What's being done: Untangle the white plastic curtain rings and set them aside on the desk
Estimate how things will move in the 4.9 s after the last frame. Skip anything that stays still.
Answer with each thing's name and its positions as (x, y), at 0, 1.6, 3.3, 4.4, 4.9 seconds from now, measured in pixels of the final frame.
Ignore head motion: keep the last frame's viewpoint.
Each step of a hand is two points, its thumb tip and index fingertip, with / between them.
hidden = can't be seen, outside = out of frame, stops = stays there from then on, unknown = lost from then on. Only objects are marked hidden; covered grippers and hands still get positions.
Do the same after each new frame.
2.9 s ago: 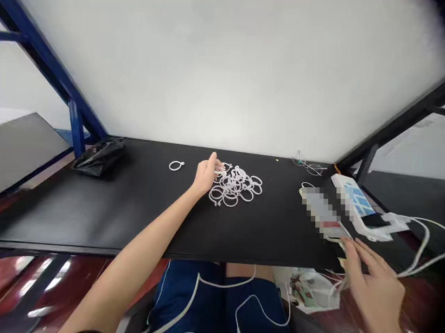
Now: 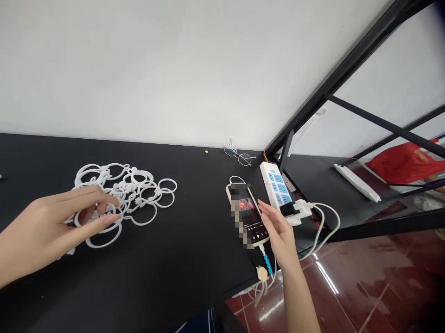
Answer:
left hand: (117, 217)/(117, 209) (99, 215)/(105, 209) (87, 209)/(104, 206) stops
right hand: (263, 214)/(260, 202) (242, 187)/(240, 179) (238, 179)/(242, 168) stops

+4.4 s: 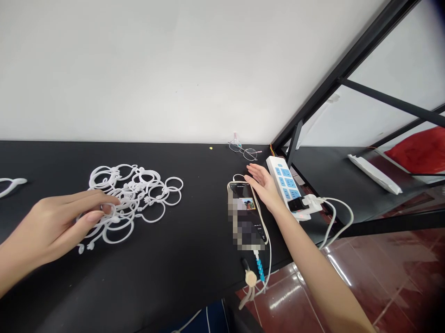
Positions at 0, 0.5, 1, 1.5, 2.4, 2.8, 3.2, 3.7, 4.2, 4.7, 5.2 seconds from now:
left hand: (101, 208)/(115, 206) (99, 208)/(115, 206) (96, 208)/(113, 206) (96, 208)/(114, 206) (96, 207)/(114, 207) (97, 208)/(114, 207) (97, 209)/(115, 207) (97, 208)/(113, 208) (98, 208)/(114, 207) (91, 208)/(108, 207) (91, 207)/(108, 207)
right hand: (245, 177)/(248, 165) (244, 177)/(248, 167) (243, 180)/(246, 168) (238, 182)/(242, 167) (236, 182)/(242, 167) (236, 183)/(242, 167) (238, 198)/(239, 169) (241, 182)/(241, 168) (243, 179)/(241, 168) (246, 195)/(246, 176) (261, 210)/(259, 191)

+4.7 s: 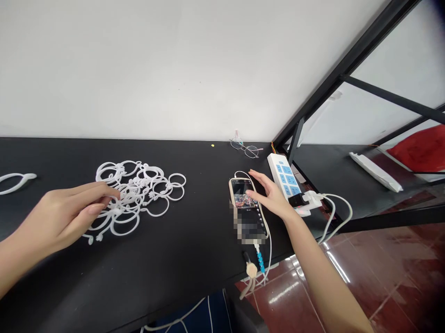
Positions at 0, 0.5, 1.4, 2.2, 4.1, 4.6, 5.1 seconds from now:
right hand: (247, 192)/(248, 173) (262, 205)/(261, 187) (268, 215)/(268, 196) (267, 216)/(267, 198) (261, 221)/(262, 198) (251, 225)/(257, 198) (259, 223)/(262, 199)

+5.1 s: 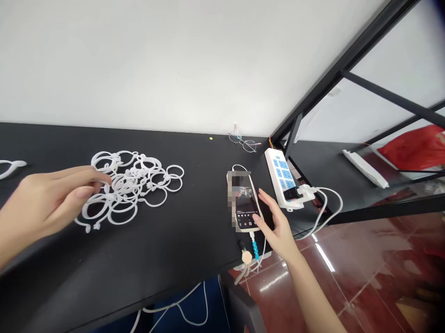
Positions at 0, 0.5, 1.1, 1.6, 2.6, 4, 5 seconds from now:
left hand: (87, 186)/(105, 184) (90, 185)/(105, 183) (89, 185)/(106, 183) (91, 185)/(107, 184) (90, 170)/(104, 181) (40, 252)/(101, 205) (21, 157)/(5, 158)
right hand: (256, 215)/(259, 192) (258, 217)/(261, 192) (254, 225)/(258, 194) (256, 215)/(259, 191) (240, 220)/(259, 186) (66, 223)/(22, 234) (128, 175)/(122, 173)

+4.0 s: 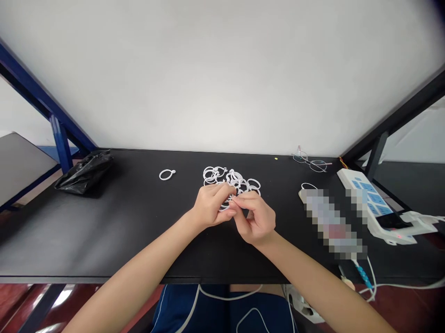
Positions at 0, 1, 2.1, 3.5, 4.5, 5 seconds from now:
white plastic curtain ring: (227, 201) (149, 175) stops
white plastic curtain ring: hidden hidden (211, 198) (211, 179) (222, 178) (223, 178)
left hand: (236, 214)/(236, 199) (178, 170)/(170, 171) (220, 190)/(214, 190) (205, 173)/(202, 180) (220, 168)/(224, 179) (222, 173)/(211, 186)
right hand: (234, 204)/(231, 203) (247, 183)/(246, 182) (238, 186)/(235, 185) (233, 183)/(230, 185) (226, 188)/(226, 188) (231, 186)/(232, 193)

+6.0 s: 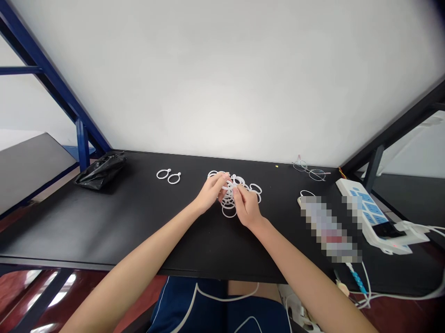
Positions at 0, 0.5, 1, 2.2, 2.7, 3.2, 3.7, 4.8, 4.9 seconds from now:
white plastic curtain ring: (228, 184) (226, 184) (224, 184) (221, 183) (166, 180) (125, 199) stops
left hand: (228, 173)/(230, 185) (232, 179)/(229, 193) (230, 177)/(226, 189) (232, 181)/(230, 183) (184, 167)/(183, 168) (186, 172)/(182, 169) (164, 182)/(161, 170) (228, 209)/(229, 175) (230, 207)/(232, 178)
right hand: (235, 189)/(238, 202) (233, 191)/(236, 203) (236, 190)/(238, 201) (236, 190)/(236, 201) (236, 190)/(238, 202) (236, 190)/(237, 201) (238, 189)/(238, 201) (246, 183)/(240, 185) (245, 183)/(241, 184)

